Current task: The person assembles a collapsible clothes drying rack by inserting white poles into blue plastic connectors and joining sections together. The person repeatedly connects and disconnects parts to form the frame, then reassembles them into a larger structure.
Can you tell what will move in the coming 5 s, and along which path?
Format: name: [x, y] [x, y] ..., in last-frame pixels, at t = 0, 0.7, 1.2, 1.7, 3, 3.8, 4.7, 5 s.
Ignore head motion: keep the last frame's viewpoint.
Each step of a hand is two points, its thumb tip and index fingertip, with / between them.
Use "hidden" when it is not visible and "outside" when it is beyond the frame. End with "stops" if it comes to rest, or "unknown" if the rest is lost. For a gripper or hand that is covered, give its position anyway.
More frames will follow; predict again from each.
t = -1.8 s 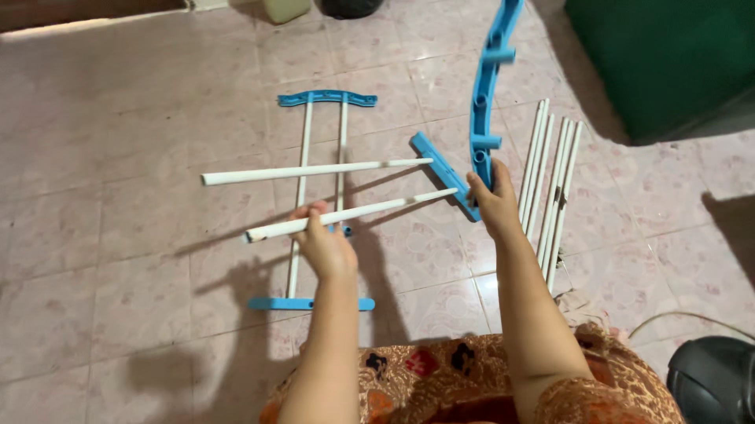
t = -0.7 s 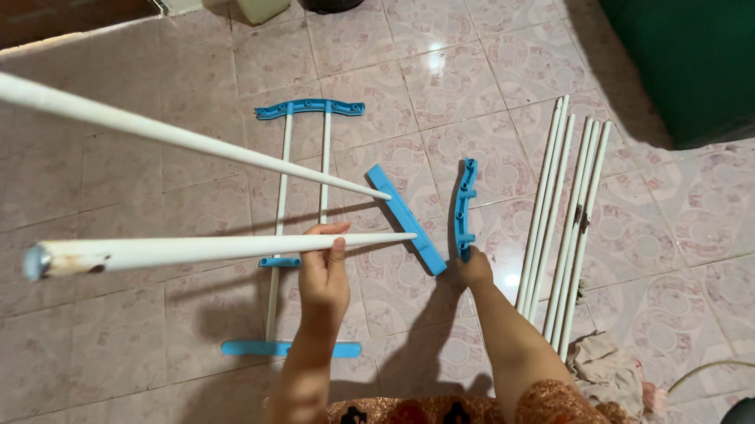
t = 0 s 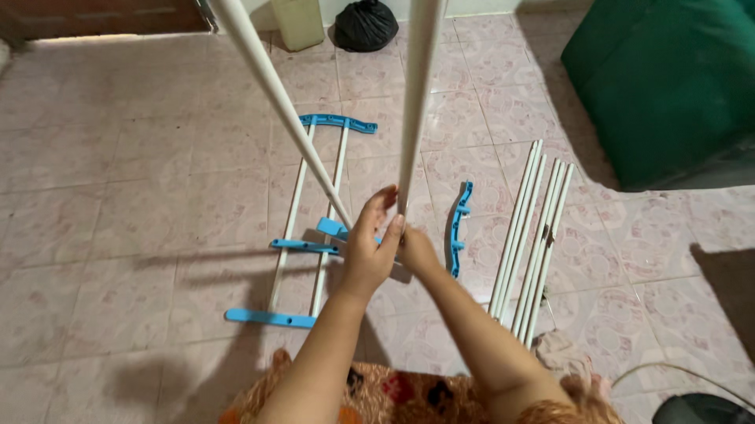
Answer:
white rack pole: [413, 118] [579, 244] [585, 205] [575, 197] [529, 184] [557, 158] [501, 214] [499, 215]
white rack pole: [293, 120] [429, 151] [446, 142] [455, 140] [420, 136] [420, 129] [408, 122] [396, 120]
long blue plastic base foot: [354, 238] [373, 265] [377, 274] [367, 273] [372, 273] [382, 279] [375, 278] [375, 278]
short blue plastic crossbar: [357, 232] [379, 259] [389, 262] [381, 263] [381, 257] [387, 264] [379, 262] [378, 261]
left hand: [392, 221]/[386, 197] [398, 262]/[376, 252] [401, 263]/[378, 254] [392, 263]/[368, 256] [389, 258]/[375, 254] [394, 260]/[387, 260] [385, 257]/[381, 259] [383, 255]/[379, 258]
right hand: [386, 237]/[392, 235] [462, 261]/[458, 252] [473, 230]/[473, 248] [463, 224]/[461, 242] [441, 227]/[440, 240] [506, 257]/[511, 260] [478, 276]/[485, 276] [478, 276]/[483, 277]

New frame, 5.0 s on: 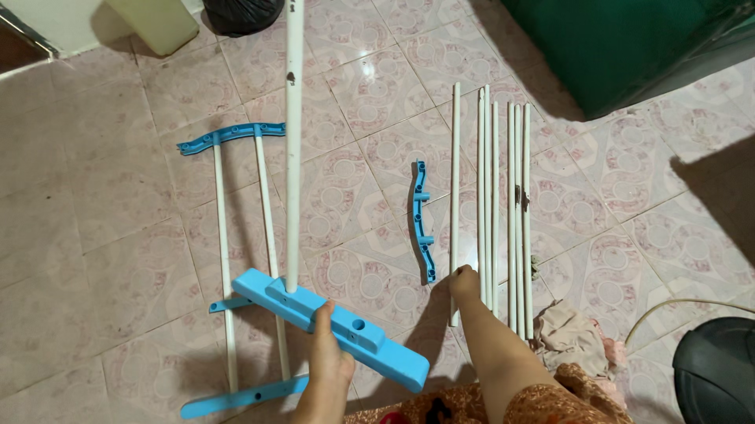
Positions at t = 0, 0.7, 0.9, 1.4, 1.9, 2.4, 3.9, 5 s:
white rack pole: [455, 203] [456, 258] stops
white rack pole: [294, 130] [293, 117] [298, 129] [338, 232] [513, 313] [623, 292] [599, 267] [629, 306]
long blue plastic base foot: [328, 332] [324, 336] [329, 354] [356, 387] [318, 390] [325, 381] [326, 393] [363, 376]
short blue plastic crossbar: [327, 310] [325, 312] [331, 331] [364, 367] [351, 379] [359, 374] [362, 379] [378, 364]
left hand: [328, 304]/[328, 303] [330, 309]/[323, 305] [336, 329]/[328, 318] [378, 373]/[357, 358] [380, 380]/[340, 361] [389, 368]/[359, 369] [394, 372]/[369, 381] [404, 372]/[389, 361]
right hand: [452, 268]/[459, 266] [398, 232]/[400, 229] [384, 249]/[384, 242] [348, 339]/[344, 290] [411, 345]/[399, 355] [420, 321]/[422, 347] [409, 327]/[418, 353] [417, 361]/[434, 372]

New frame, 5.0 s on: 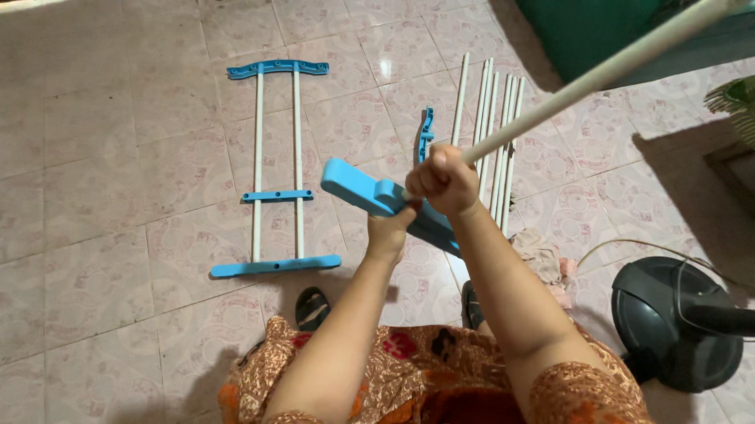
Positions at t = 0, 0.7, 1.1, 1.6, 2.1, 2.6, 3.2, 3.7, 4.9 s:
white rack pole: [566, 97] [546, 83] [571, 131] [557, 259] [545, 225] [544, 194] [562, 169] [529, 186] [535, 165]
long blue plastic base foot: [387, 207] [352, 193] [321, 173] [371, 196] [355, 184] [337, 181] [344, 190] [354, 181] [332, 187]
short blue plastic crossbar: [399, 199] [376, 191] [347, 177] [386, 207] [371, 198] [354, 189] [364, 202] [370, 190] [352, 194]
left hand: [417, 206]/[407, 197] [389, 188]/[376, 190] [368, 186]/[356, 179] [385, 219]/[370, 185] [376, 209]/[358, 180] [365, 203]/[338, 177] [374, 197]/[349, 177] [377, 201]/[353, 179] [364, 199]/[334, 177]
right hand: [440, 149]/[446, 171] [412, 154]/[409, 163] [398, 181]/[399, 158] [386, 216]/[391, 215] [398, 212]/[405, 214] [390, 208]/[400, 196] [398, 185]/[413, 185] [398, 192]/[409, 191] [407, 184]/[422, 184]

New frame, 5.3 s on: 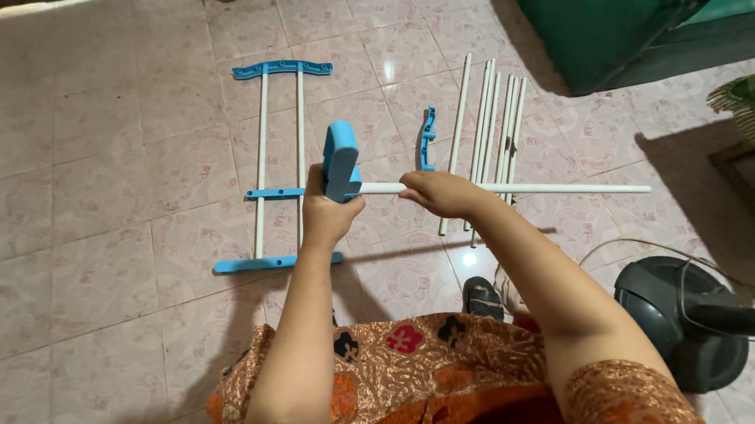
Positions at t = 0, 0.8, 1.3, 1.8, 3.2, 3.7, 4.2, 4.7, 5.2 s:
white rack pole: [505, 188] [466, 72] [417, 82] [479, 119] [465, 150] [460, 146] [461, 152] stops
long blue plastic base foot: [339, 171] [306, 185] [327, 181] [347, 165] [356, 160] [358, 160] [366, 158] [351, 164] [370, 191]
short blue plastic crossbar: [354, 184] [332, 189] [349, 188] [370, 174] [375, 168] [379, 169] [388, 166] [381, 171] [394, 200]
left hand: [359, 195]/[334, 173] [341, 179]/[302, 158] [360, 179]/[328, 159] [379, 164]/[350, 147] [387, 164]/[367, 155] [390, 165]/[369, 153] [403, 166]/[381, 152] [394, 168]/[375, 159] [402, 193]/[386, 178]
right hand: [401, 195]/[410, 191] [450, 144]/[444, 127] [426, 160]/[421, 162] [457, 201]/[471, 188] [453, 221]/[462, 212] [445, 222]/[456, 216] [367, 265]/[372, 271] [443, 234]/[443, 232] [410, 230]/[403, 198]

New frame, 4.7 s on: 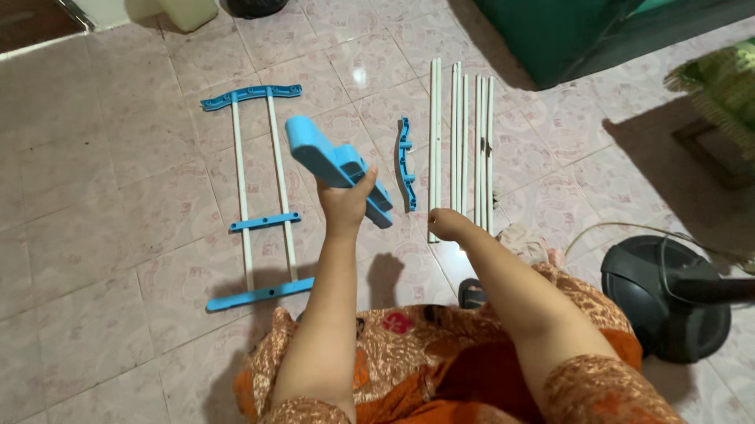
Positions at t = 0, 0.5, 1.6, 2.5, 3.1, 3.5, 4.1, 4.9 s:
long blue plastic base foot: [334, 172] [354, 194] [336, 187] [346, 194] [358, 161] [363, 161] [412, 172] [411, 155]
short blue plastic crossbar: [362, 174] [378, 199] [394, 196] [371, 179] [393, 169] [378, 166] [417, 171] [418, 160]
left hand: [374, 170]/[354, 164] [384, 191]/[368, 179] [316, 182]/[341, 173] [333, 187]/[370, 179] [368, 177]/[353, 168] [369, 178]/[362, 168] [365, 209]/[359, 208] [331, 213]/[331, 210]
right hand: [431, 224]/[431, 223] [397, 225]/[386, 196] [400, 186]/[386, 188] [387, 208]/[395, 181] [390, 187]/[397, 159] [374, 190]/[387, 153] [404, 186]/[417, 173] [408, 170]/[421, 162]

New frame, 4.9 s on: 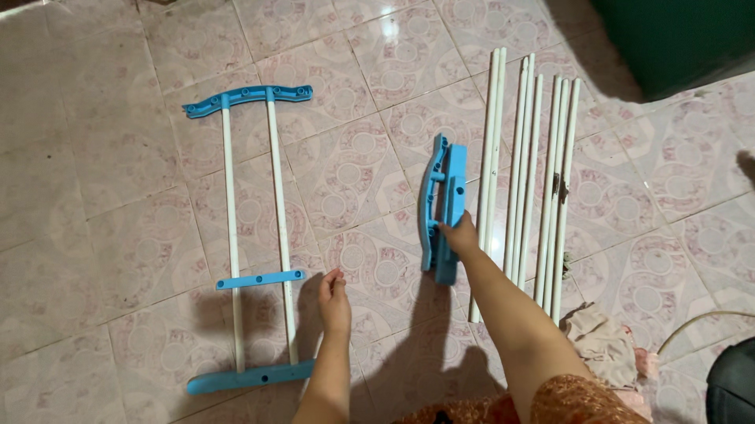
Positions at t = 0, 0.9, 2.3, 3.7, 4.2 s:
long blue plastic base foot: [448, 216] [420, 213] stops
short blue plastic crossbar: [455, 214] [465, 207] [426, 211] stops
assembled blue and white rack side frame: [256, 236] [256, 236] [278, 198] [329, 207] [299, 252]
left hand: [339, 279]/[339, 271] [348, 277]/[349, 270] [329, 253]/[331, 259] [230, 364]/[165, 347] [230, 340]/[260, 322]
right hand: [440, 223]/[458, 211] [450, 212]/[464, 201] [392, 232]/[390, 226] [411, 342]/[411, 326] [393, 315]/[393, 307]

